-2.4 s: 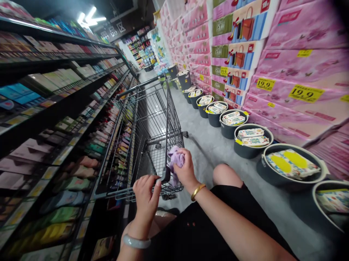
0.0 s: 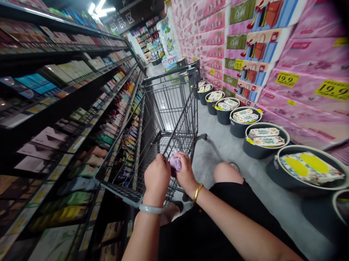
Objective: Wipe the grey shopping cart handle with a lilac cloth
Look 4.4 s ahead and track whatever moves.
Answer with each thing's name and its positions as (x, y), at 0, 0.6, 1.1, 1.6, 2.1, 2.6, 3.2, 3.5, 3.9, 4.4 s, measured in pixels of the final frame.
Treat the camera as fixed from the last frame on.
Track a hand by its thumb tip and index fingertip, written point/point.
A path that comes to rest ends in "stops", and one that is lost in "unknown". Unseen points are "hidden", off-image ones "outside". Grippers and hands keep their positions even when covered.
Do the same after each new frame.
grey wire shopping cart: (161, 132) (157, 137) (155, 142) (153, 145) (150, 151) (154, 152) (157, 149) (154, 148) (158, 147) (164, 153)
lilac cloth: (176, 163) (171, 155) (162, 153) (137, 173) (131, 164) (139, 177) (148, 168) (170, 163) (165, 170) (176, 175)
left hand: (165, 160)/(163, 160) (161, 162)/(162, 164) (154, 166)/(152, 171) (145, 179)/(142, 182) (139, 191)/(139, 188) (141, 194)/(140, 188) (146, 186)/(143, 183) (152, 179)/(149, 180) (148, 182)/(145, 185) (143, 189)/(141, 195)
right hand: (176, 168)/(174, 158) (171, 160)/(166, 152) (167, 158)/(157, 151) (141, 179)/(133, 168) (131, 171)/(129, 161) (137, 181)/(136, 176) (140, 163)/(153, 160) (145, 157)/(158, 158) (143, 160)/(157, 161) (149, 163)/(168, 160)

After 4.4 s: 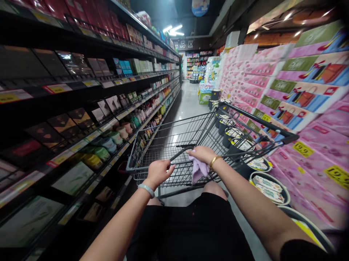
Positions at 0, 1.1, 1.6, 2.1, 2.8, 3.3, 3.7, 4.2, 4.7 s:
grey wire shopping cart: (197, 150) (205, 148) (204, 147) (203, 147) (207, 146) (208, 145) (207, 146) stops
lilac cloth: (198, 168) (192, 162) (193, 158) (200, 166) (209, 164) (229, 154) (224, 159) (229, 163) (247, 156)
left hand: (175, 165)/(168, 169) (193, 175)/(188, 169) (192, 174)/(189, 167) (195, 172)/(192, 160) (207, 171)/(206, 162) (207, 171)/(209, 160) (215, 169)/(216, 159) (216, 171)/(218, 160) (211, 165)/(213, 156)
right hand: (185, 151)/(194, 157) (189, 157)/(192, 151) (194, 159)/(195, 157) (205, 166)/(201, 160) (214, 163)/(210, 157) (228, 158)/(226, 152) (230, 160)/(226, 154) (237, 161)/(233, 156) (245, 156)/(248, 153)

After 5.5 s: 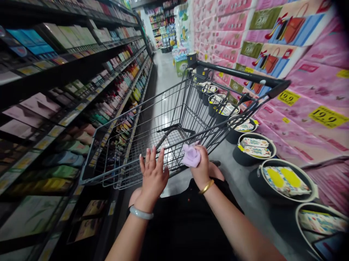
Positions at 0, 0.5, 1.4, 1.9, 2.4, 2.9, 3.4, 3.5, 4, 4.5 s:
grey wire shopping cart: (174, 129) (172, 125) (169, 127) (165, 128) (159, 129) (157, 130) (160, 128) (162, 128) (165, 126) (166, 126)
lilac cloth: (191, 155) (163, 165) (145, 178) (126, 183) (110, 189) (135, 188) (148, 175) (150, 174) (163, 172) (165, 168)
left hand: (166, 166)/(163, 149) (162, 175)/(154, 159) (139, 180)/(134, 164) (125, 187)/(120, 174) (115, 181)/(107, 175) (125, 184)/(121, 171) (140, 178)/(128, 168) (144, 178)/(137, 168) (156, 174)/(153, 163) (161, 171)/(152, 160)
right hand: (190, 157)/(191, 150) (164, 164)/(162, 160) (144, 173)/(141, 172) (128, 178)/(124, 177) (113, 183)/(109, 183) (134, 179)/(132, 179) (149, 174)/(145, 173) (151, 173)/(147, 172) (162, 168)/(160, 167) (167, 164)/(164, 163)

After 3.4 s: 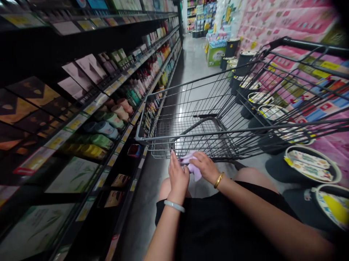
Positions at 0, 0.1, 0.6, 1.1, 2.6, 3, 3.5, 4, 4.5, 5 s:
grey wire shopping cart: (219, 116) (219, 116) (217, 116) (217, 116) (255, 115) (247, 120) (242, 124) (240, 133) (280, 150) (272, 143)
lilac cloth: (191, 165) (194, 166) (208, 167) (214, 163) (282, 139) (321, 134) outside (341, 157) (340, 183) outside
left hand: (183, 167)/(173, 153) (187, 168)/(181, 155) (198, 166)/(196, 153) (204, 165)/(196, 151) (284, 138)/(283, 119) (281, 142)/(283, 124) (269, 151)/(273, 134) (254, 159)/(261, 142) outside outside/(347, 163)
right hand: (192, 165)/(188, 163) (194, 164)/(190, 162) (208, 162)/(204, 160) (216, 159)/(212, 157) (277, 139)/(284, 130) (340, 136)/(336, 125) outside outside/(348, 161) (343, 189)/(325, 179) outside

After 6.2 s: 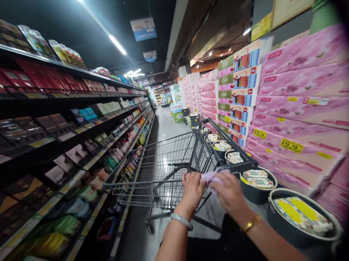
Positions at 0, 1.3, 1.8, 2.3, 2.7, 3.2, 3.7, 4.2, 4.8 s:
grey wire shopping cart: (176, 173) (170, 175) (170, 179) (177, 170) (180, 160) (183, 156) (183, 154) (183, 157) (174, 164)
lilac cloth: (210, 179) (199, 182) (200, 185) (213, 178) (206, 179) (206, 175) (203, 177) (207, 175) (224, 163)
left hand: (203, 179)/(206, 180) (190, 180)/(196, 182) (197, 183)/(199, 183) (202, 177)/(203, 177) (199, 176)/(200, 171) (194, 174)/(197, 164) (188, 175)/(198, 163) (192, 174)/(195, 167) (186, 172)/(189, 176)
right hand: (216, 185)/(209, 183) (197, 189)/(197, 192) (206, 189)/(200, 187) (205, 188)/(201, 187) (202, 185)/(198, 185) (199, 182)/(197, 183) (193, 187)/(191, 187) (195, 185)/(194, 186) (229, 165)/(221, 163)

